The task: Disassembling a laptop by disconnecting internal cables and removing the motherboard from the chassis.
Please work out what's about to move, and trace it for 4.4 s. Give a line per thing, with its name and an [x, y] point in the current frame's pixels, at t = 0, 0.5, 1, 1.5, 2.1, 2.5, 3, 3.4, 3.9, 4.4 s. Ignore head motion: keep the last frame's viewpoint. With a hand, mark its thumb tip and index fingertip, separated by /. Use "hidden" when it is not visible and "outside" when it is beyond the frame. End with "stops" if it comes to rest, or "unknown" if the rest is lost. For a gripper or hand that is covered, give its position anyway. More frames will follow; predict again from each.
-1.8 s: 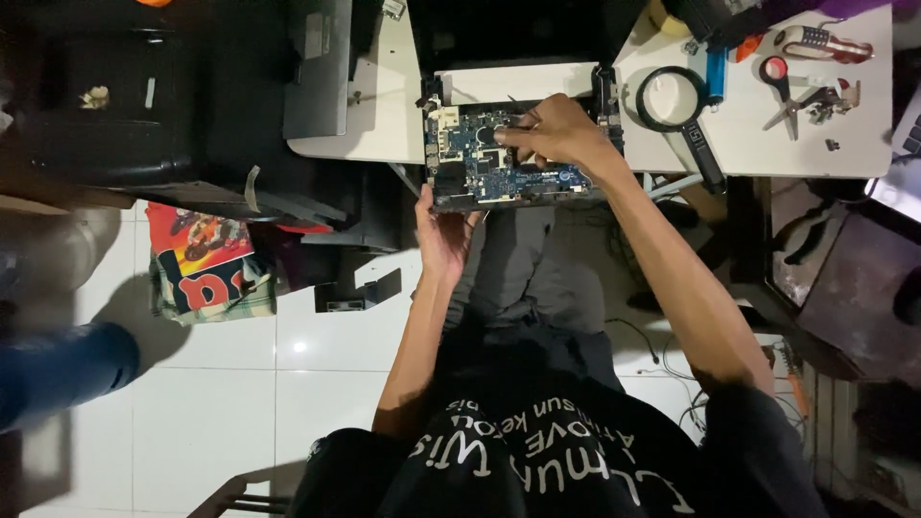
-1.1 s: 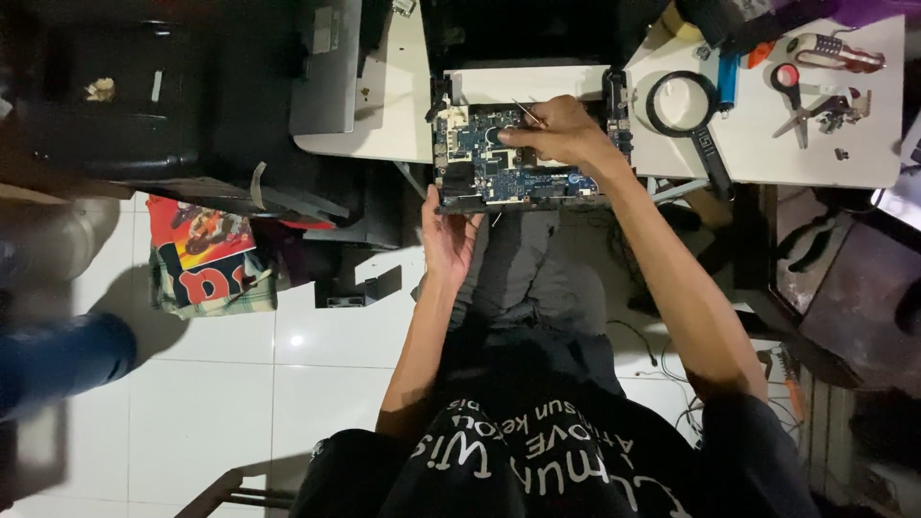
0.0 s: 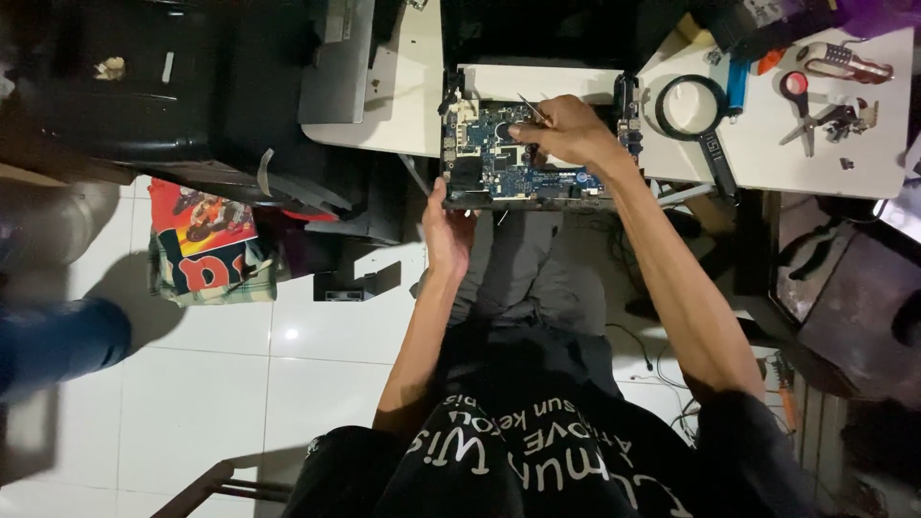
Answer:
open black laptop with exposed blue motherboard: [537, 115] [536, 112] [537, 110] [537, 108] [536, 108] [535, 110] [547, 105] [553, 98] [555, 108] [563, 121]
small screwdriver: [543, 117] [536, 122] [537, 119] [538, 116] [534, 112] [539, 116] [534, 111] [557, 110] [591, 109] [653, 199]
left hand: [437, 183]/[458, 176] [438, 170]/[430, 159] [439, 141]/[438, 128] [437, 139]/[438, 123] [435, 138]/[437, 122] [434, 137]/[436, 119] [440, 121]/[455, 101] [516, 137]/[534, 98] [539, 142]/[531, 115] [531, 154]/[538, 121]
right hand: [513, 136]/[531, 147] [514, 135]/[528, 139] [515, 131]/[545, 144] [510, 128]/[545, 133] [507, 125]/[543, 131] [508, 132]/[534, 139] [504, 140]/[531, 143] [549, 139]/[573, 134] [569, 118]/[574, 116] [639, 189]/[638, 220]

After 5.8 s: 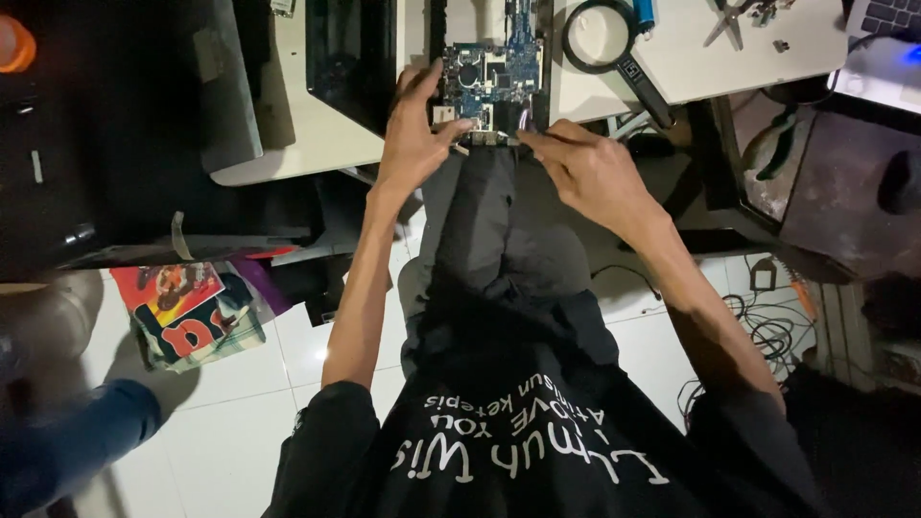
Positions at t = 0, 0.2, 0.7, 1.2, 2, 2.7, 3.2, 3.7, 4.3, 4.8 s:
small screwdriver: [535, 144] [533, 144] [479, 170] [460, 210] [509, 143] [495, 131] [490, 129] [489, 131] [493, 130] [498, 133]
left hand: [470, 127]/[440, 63] [467, 123]/[441, 61] [450, 102]/[447, 62] [437, 165]/[459, 59] [434, 146]/[463, 94] [460, 149]/[466, 118] [453, 153]/[462, 120] [448, 156]/[468, 120] [428, 150]/[464, 118] [444, 100]/[450, 64]
right hand: [550, 154]/[523, 133] [548, 150]/[524, 138] [459, 172]/[467, 143] [445, 203]/[443, 178] [520, 146]/[507, 136] [514, 140]/[506, 135] [505, 146]/[498, 144] [507, 146]/[501, 141] [502, 151]/[489, 140] [505, 167]/[492, 142]

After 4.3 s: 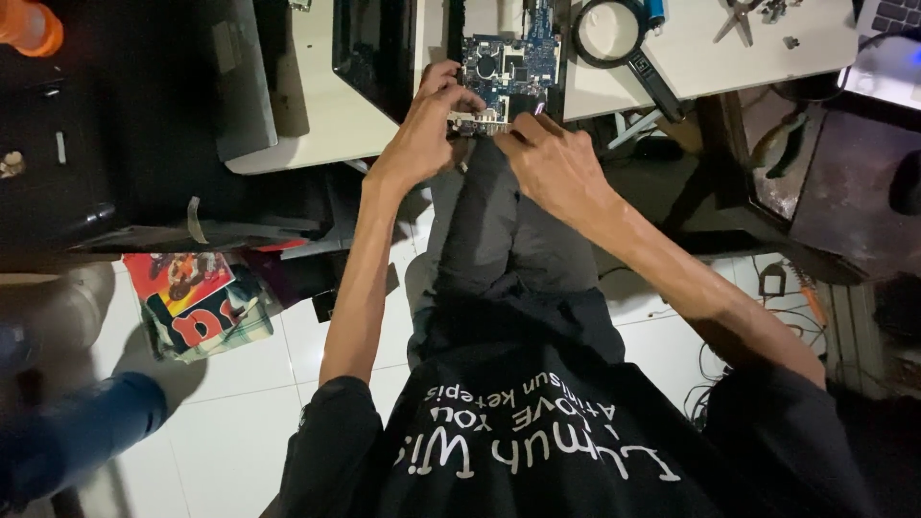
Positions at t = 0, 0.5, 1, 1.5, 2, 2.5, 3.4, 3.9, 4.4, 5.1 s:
small screwdriver: [507, 127] [511, 129] [516, 132] [521, 135] hidden hidden hidden hidden [531, 151] [516, 130]
left hand: [441, 146]/[477, 115] [458, 97]/[465, 61] [474, 92]/[457, 55] [477, 95]/[454, 41] [480, 95]/[462, 48] [480, 94]/[464, 56] [479, 95]/[461, 54] [476, 91]/[456, 51] [470, 120]/[455, 58] [443, 152]/[430, 163]
right hand: [515, 147]/[503, 136] [518, 163]/[506, 138] [520, 161]/[505, 141] [514, 131]/[504, 125] [517, 143]/[508, 136] [537, 141]/[530, 139] [526, 150]/[527, 147] [525, 156]/[520, 137] [519, 146]/[529, 143] [504, 127]/[509, 115]

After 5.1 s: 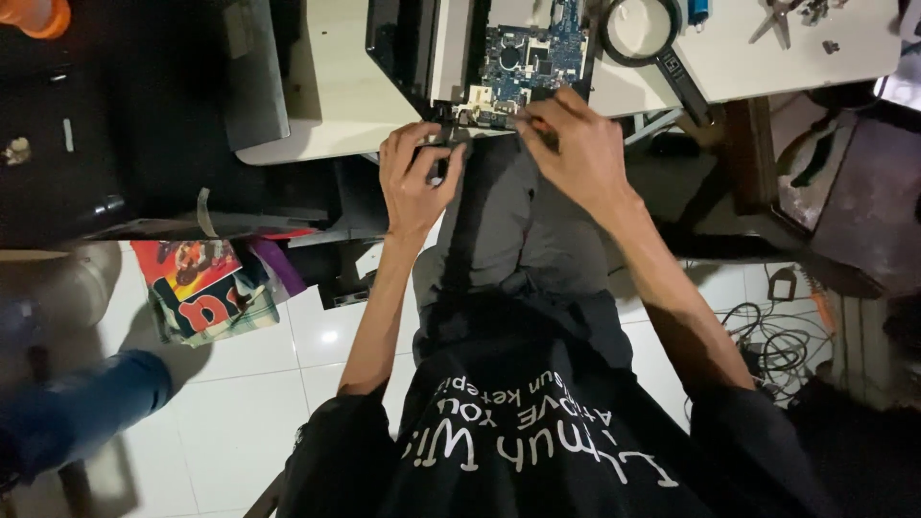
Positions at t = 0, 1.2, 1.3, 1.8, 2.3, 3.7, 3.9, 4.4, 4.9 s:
open black laptop with exposed blue motherboard: [492, 52] [481, 56] [480, 56] stops
small screwdriver: [535, 125] hidden hidden hidden hidden hidden hidden hidden [502, 16]
left hand: [459, 145]/[446, 156] [435, 122]/[415, 100] [433, 120]/[416, 102] [431, 122]/[409, 96] [433, 120]/[411, 99] [447, 120]/[408, 92] [448, 117]/[409, 92] [452, 119]/[413, 95] [441, 126]/[420, 101]
right hand: [522, 122]/[529, 110] [501, 31]/[518, 5] [510, 26]/outside [491, 14]/[507, 2] [495, 16]/outside [486, 12]/[507, 10] [486, 12]/[506, 7] [490, 22]/[508, 14] [482, 35]/[503, 22]

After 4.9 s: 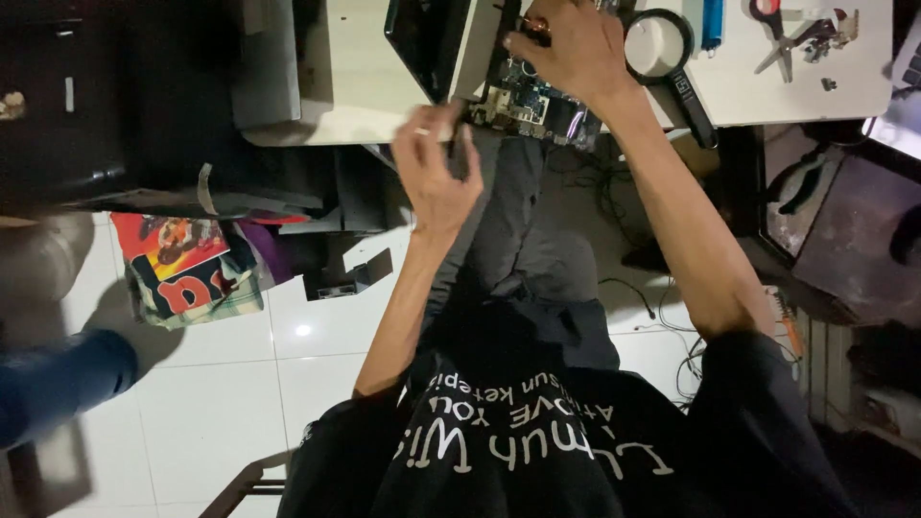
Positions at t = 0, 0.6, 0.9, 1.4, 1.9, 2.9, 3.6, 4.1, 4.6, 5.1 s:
small screwdriver: [535, 26] [536, 30] [535, 28] [504, 80] [502, 44] [486, 61] [491, 57] [488, 61] stops
left hand: [466, 128]/[451, 101] [479, 157]/[484, 120] [470, 146]/[477, 130] [470, 144]/[474, 126] [470, 141]/[471, 130] [467, 144]/[468, 135] [462, 147]/[467, 142] [468, 139]/[463, 133] [462, 148]/[460, 140] [471, 154]/[466, 148]
right hand: [513, 42]/[536, 32] [518, 36]/[543, 29] [512, 32]/[531, 29] [511, 78]/[506, 80] [494, 73]/[503, 68] [472, 97]/[508, 69] [473, 104]/[510, 73] [462, 95]/[470, 83] [473, 108]/[515, 69] [478, 102]/[498, 73]

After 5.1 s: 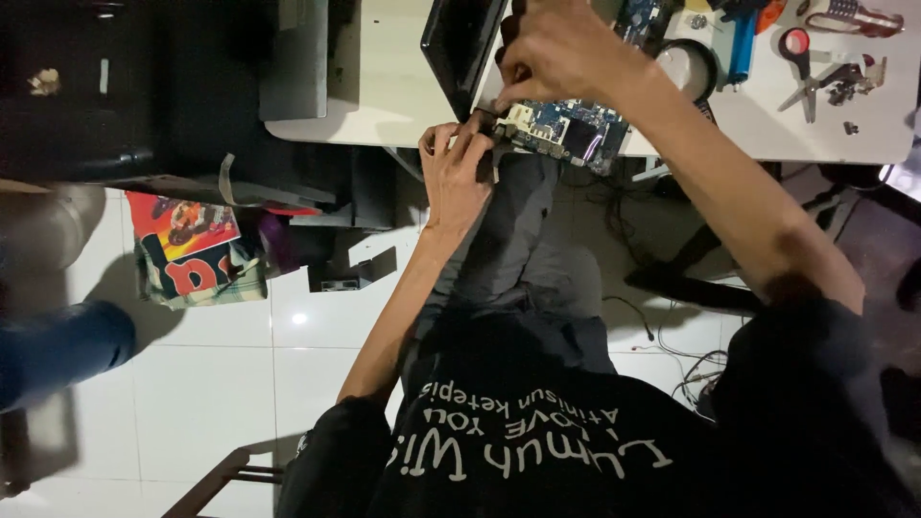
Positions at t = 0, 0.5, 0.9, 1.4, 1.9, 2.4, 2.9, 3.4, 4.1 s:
open black laptop with exposed blue motherboard: [532, 72] [526, 70] [523, 70] [527, 70] [533, 73] [531, 70] [533, 65] [546, 69] [553, 77]
small screwdriver: [515, 72] [526, 74] [518, 72] [518, 70] [521, 72] [518, 73] [526, 104] [534, 137] [554, 185]
left hand: [489, 156]/[485, 149] [483, 149]/[485, 145] [483, 151]/[484, 146] [481, 155]/[487, 145] [488, 156]/[489, 148] [485, 155]/[488, 147] [480, 150]/[487, 137] [484, 156]/[481, 141] [494, 121]/[463, 95]
right hand: [500, 104]/[522, 77] [506, 111]/[525, 84] [497, 109]/[527, 82] [496, 114]/[538, 82] [501, 122]/[542, 88] [500, 121]/[534, 92] [507, 91]/[537, 62] [511, 141]/[509, 116] [547, 165]/[540, 144]

